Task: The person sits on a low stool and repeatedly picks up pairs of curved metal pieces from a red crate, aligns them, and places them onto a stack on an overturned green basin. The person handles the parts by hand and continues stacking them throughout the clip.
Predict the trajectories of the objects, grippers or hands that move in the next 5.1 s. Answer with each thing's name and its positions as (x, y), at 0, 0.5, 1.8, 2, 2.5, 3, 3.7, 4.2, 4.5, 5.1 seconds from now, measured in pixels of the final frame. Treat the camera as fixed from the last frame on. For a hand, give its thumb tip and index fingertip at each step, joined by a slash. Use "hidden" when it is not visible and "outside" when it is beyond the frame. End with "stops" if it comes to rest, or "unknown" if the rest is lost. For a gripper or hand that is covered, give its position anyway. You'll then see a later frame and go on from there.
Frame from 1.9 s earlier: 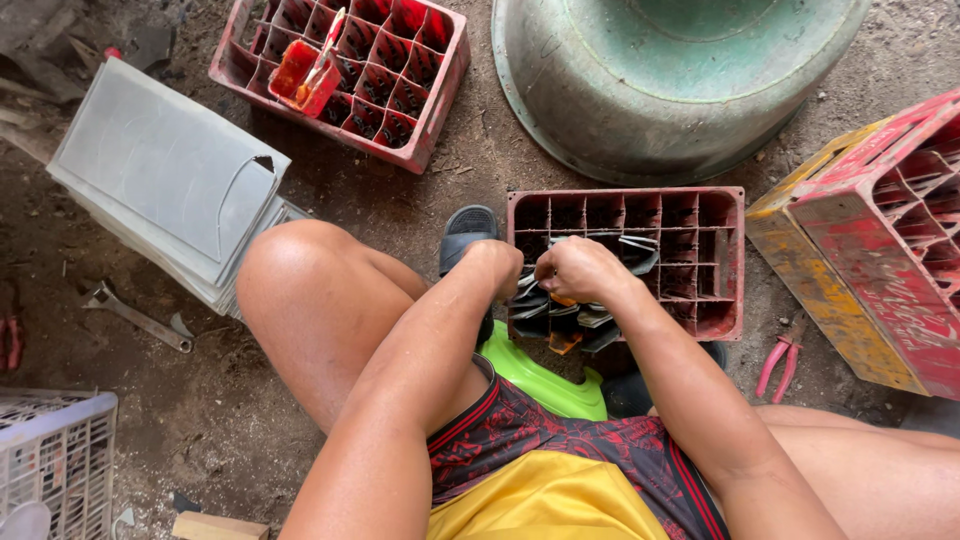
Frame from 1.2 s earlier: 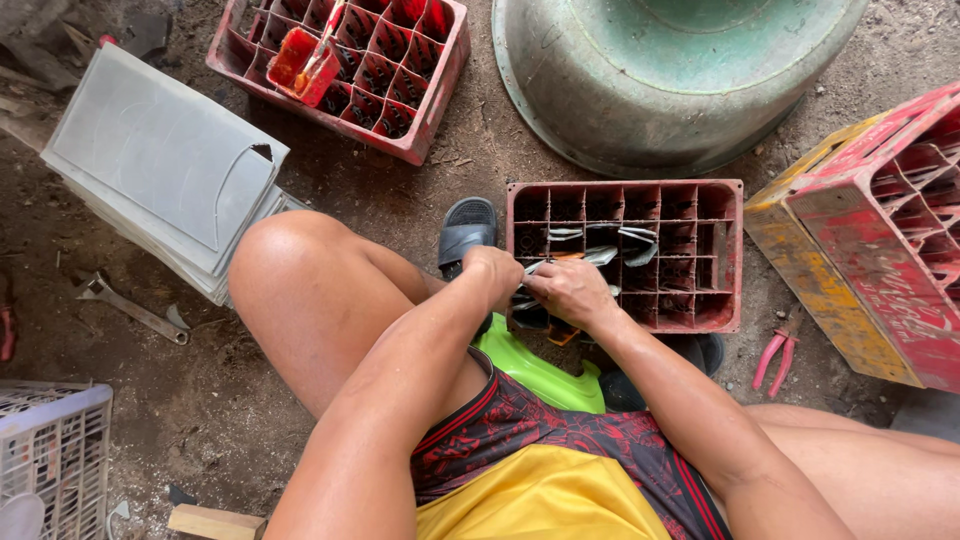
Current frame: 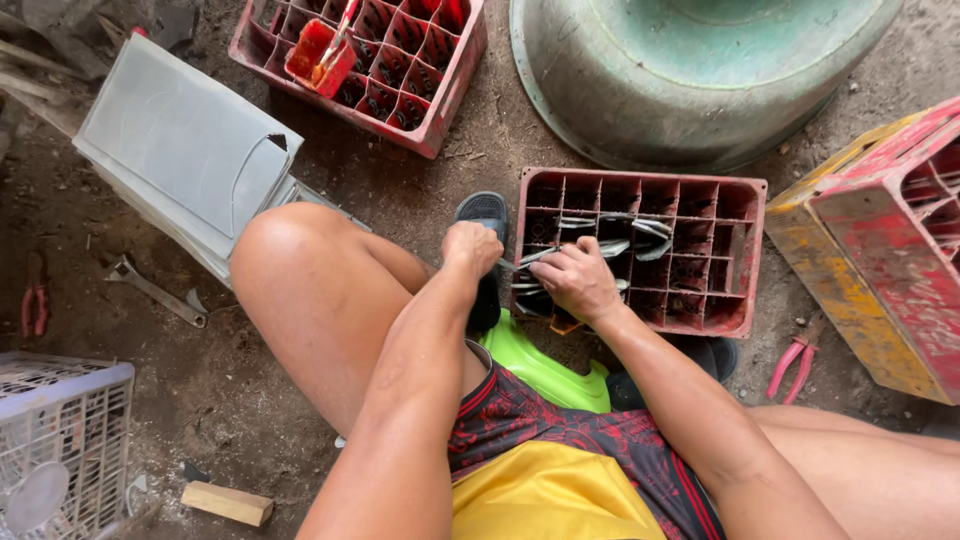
dark gray curved metal plate: (507, 266) (522, 257) (571, 180) (594, 146) (659, 69) (733, 101) (730, 103) (708, 113) (722, 149) (712, 178)
light gray curved metal plate: (537, 256) (534, 254) (666, 170) (712, 140) (734, 110) (767, 96) (745, 103) (717, 114) (728, 151) (719, 180)
left hand: (484, 250)/(478, 254) (497, 223)/(489, 226) (588, 157)/(577, 93) (611, 135)/(592, 89) (667, 134)/(645, 83) (709, 184)/(720, 99) (707, 191)/(722, 110) (695, 176)/(693, 123) (682, 179)/(709, 149) (717, 211)/(727, 172)
right hand: (538, 271)/(538, 268) (543, 264)/(534, 258) (669, 110)/(669, 102) (752, 62)/(708, 63) (772, 61)/(738, 37) (767, 99)/(765, 41) (739, 111)/(733, 54) (766, 57)/(770, 43) (782, 149)/outside (765, 127)/(791, 11)

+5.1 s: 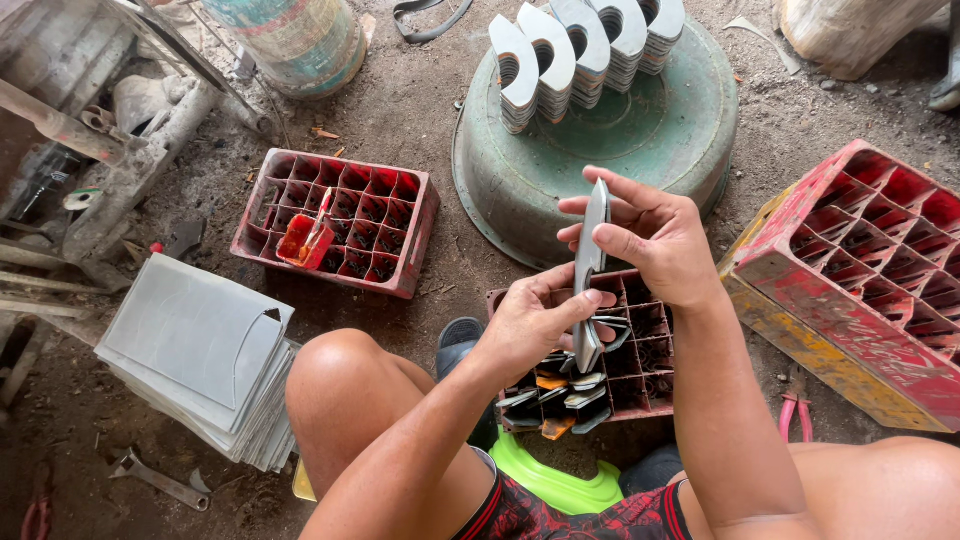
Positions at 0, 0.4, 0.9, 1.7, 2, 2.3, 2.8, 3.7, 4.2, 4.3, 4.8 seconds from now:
dark gray curved metal plate: (585, 273) (582, 271) (583, 272) (610, 309) (601, 308) (598, 314) (610, 304) (570, 310) (461, 244) (460, 242) (469, 244)
light gray curved metal plate: (590, 273) (586, 271) (588, 272) (614, 309) (605, 310) (601, 314) (612, 304) (573, 309) (465, 243) (465, 241) (474, 243)
left hand: (595, 294)/(603, 266) (591, 292)/(600, 269) (590, 295)/(600, 284) (589, 301)/(595, 353) (580, 287)/(594, 339) (573, 298)/(599, 344) (586, 307)/(611, 339) (573, 319)/(571, 302) (472, 253)/(469, 231) (474, 252)/(471, 231) (485, 252)/(485, 232)
right hand: (597, 237)/(590, 170) (596, 226)/(588, 175) (605, 220)/(593, 187) (676, 175)/(637, 249) (697, 168)/(641, 241) (698, 171)/(637, 247) (656, 176)/(630, 243) (613, 189)/(583, 244) (530, 362)/(524, 367) (528, 368)/(525, 372) (528, 365)/(514, 370)

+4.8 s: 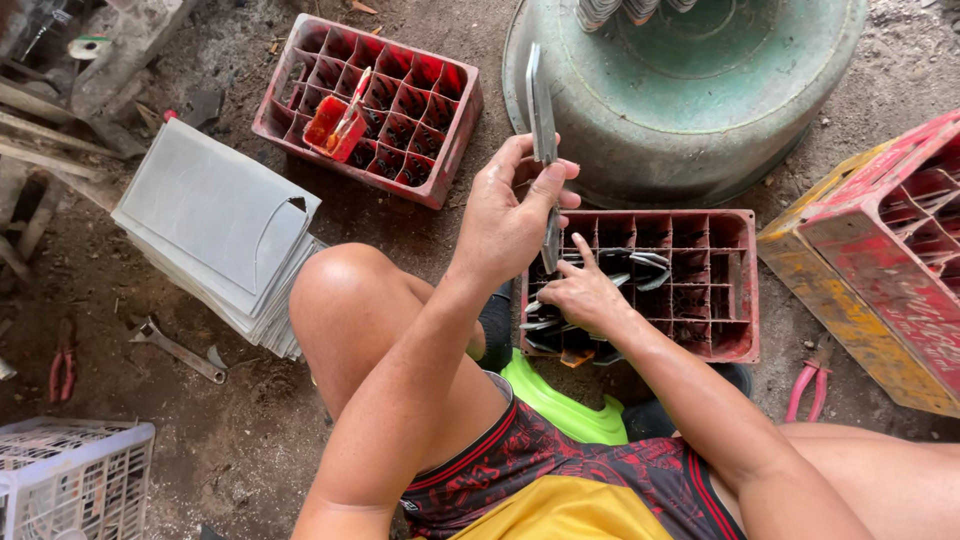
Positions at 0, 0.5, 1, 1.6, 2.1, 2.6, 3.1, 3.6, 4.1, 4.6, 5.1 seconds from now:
dark gray curved metal plate: (542, 153) (558, 158) (562, 179) (621, 207) (621, 207) (621, 210) (623, 232) (644, 259) (659, 272) (677, 262) (661, 277)
light gray curved metal plate: (547, 153) (564, 158) (565, 179) (626, 208) (625, 207) (624, 210) (628, 232) (648, 260) (663, 272) (680, 263) (665, 277)
gray curved metal plate: hidden hidden (656, 202) (641, 202) (632, 208) (629, 210) (632, 233) (651, 260) (668, 273) (684, 263) (668, 278)
left hand: (561, 165)/(561, 141) (573, 171)/(573, 149) (578, 187)/(576, 167) (626, 215)/(628, 181) (627, 216)/(629, 180) (627, 217)/(630, 189) (633, 229)/(633, 218) (645, 263)/(648, 237) (634, 243)/(643, 302) (657, 253)/(674, 286) (667, 307)/(670, 289)
right hand: (562, 300)/(545, 302) (553, 303)/(541, 309) (638, 161)/(646, 125) (649, 170)/(646, 118) (645, 169)/(638, 126) (637, 173)/(627, 133) (614, 229)/(637, 118) (796, 104)/(703, 143) (803, 108)/(726, 185) (825, 90)/(739, 170) (756, 140)/(703, 201)

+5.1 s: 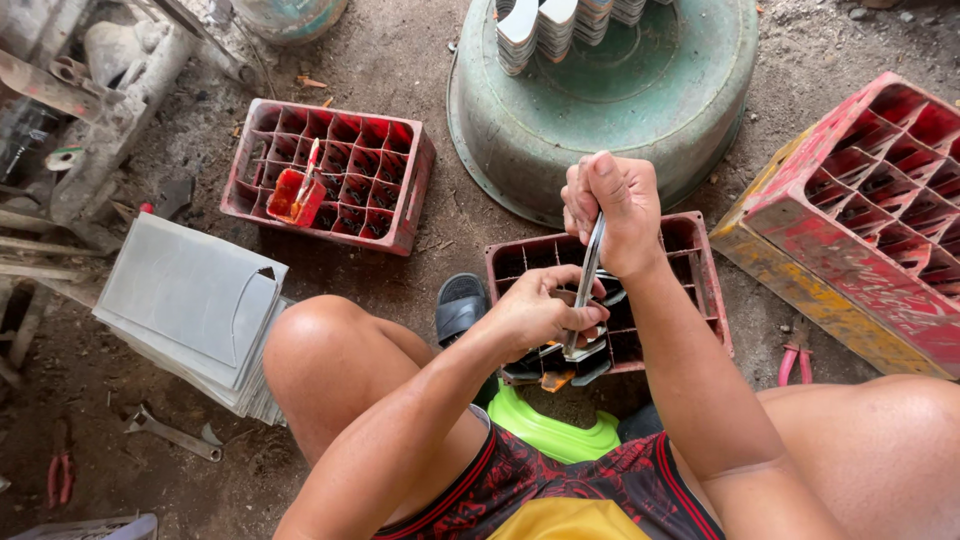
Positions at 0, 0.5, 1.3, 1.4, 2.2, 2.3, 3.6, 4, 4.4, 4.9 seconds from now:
dark gray curved metal plate: (583, 285) (576, 262) (552, 123) (552, 74) outside outside hidden hidden hidden hidden
light gray curved metal plate: (586, 285) (579, 262) (555, 123) (555, 74) outside outside hidden hidden hidden hidden
gray curved metal plate: (590, 285) (582, 262) (557, 122) (557, 73) outside outside hidden hidden hidden hidden
left hand: (602, 312)/(605, 295) (564, 253)/(575, 300) (517, 204)/(494, 217) (529, 218)/(499, 231) (539, 218)/(509, 213) (537, 211)/(505, 207) (498, 376)/(497, 361) (508, 365)/(519, 354) (501, 379)/(509, 370) (504, 385)/(516, 369)
right hand: (615, 156)/(597, 212) (661, 125)/(599, 194) (540, 127)/(562, 107) (546, 75)/(569, 56) outside outside (523, 392)/(527, 383) (526, 394)/(528, 387) (498, 428)/(496, 417) (587, 332)/(591, 324)

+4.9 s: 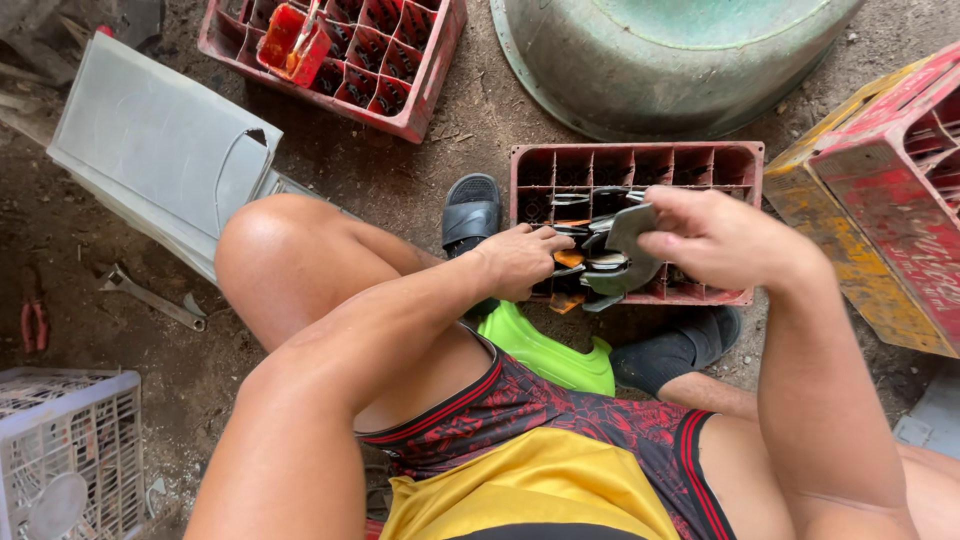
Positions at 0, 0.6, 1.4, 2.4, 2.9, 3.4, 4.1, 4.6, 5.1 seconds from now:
dark gray curved metal plate: (636, 249) (673, 205) (684, 163) (685, 118) (688, 97) (726, 89) (693, 119) (650, 118) (622, 142)
beige-gray curved metal plate: hidden hidden (541, 261) (600, 140) (583, 143) (593, 126) (573, 108) (606, 120) (610, 138)
left hand: (522, 287)/(536, 272) (487, 279)/(489, 270) (526, 279)/(511, 268) (594, 77)/(594, 83) (626, 98)/(630, 92) (583, 50)/(624, 70) (575, 67)/(583, 66) (605, 75)/(617, 83) (612, 92)/(603, 77)
right hand: (642, 242)/(646, 235) (675, 174)/(667, 168) (677, 129)/(668, 123) (719, 79)/(684, 50) (720, 79)/(712, 30) (761, 75)/(735, 19) (732, 70)/(744, 51) (692, 71)/(683, 69) (686, 77)/(665, 81)

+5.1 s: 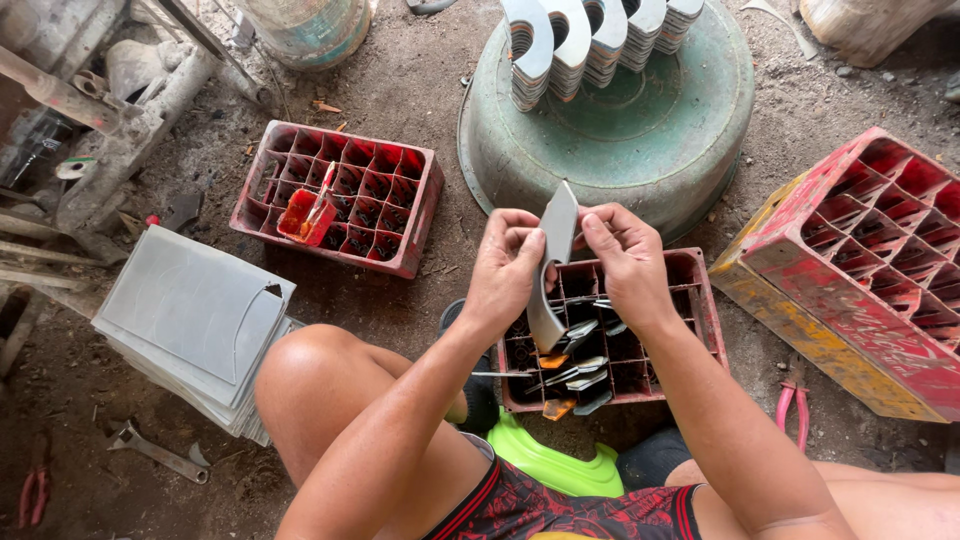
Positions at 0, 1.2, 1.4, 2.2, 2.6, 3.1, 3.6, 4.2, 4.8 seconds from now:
dark gray curved metal plate: (555, 264) (597, 279) (594, 282) (643, 252) (598, 271) (588, 274) (579, 279) (585, 277) (606, 303)
beige-gray curved metal plate: (546, 262) (591, 279) (588, 282) (573, 257) (577, 266) (582, 274) (574, 279) (579, 277) (601, 303)
left hand: (541, 232)/(534, 222) (588, 289)/(594, 287) (587, 292)/(593, 289) (573, 276)/(584, 266) (586, 284)/(581, 278) (591, 289)/(584, 283) (584, 287)/(581, 285) (586, 288)/(587, 283) (584, 289)/(593, 326)
right hand: (585, 219)/(574, 222) (591, 271)/(596, 186) (591, 272)/(591, 197) (649, 243)/(665, 149) (594, 272)/(593, 186) (589, 271)/(586, 185) (574, 276)/(574, 199) (591, 240)/(577, 209) (678, 185)/(620, 239)

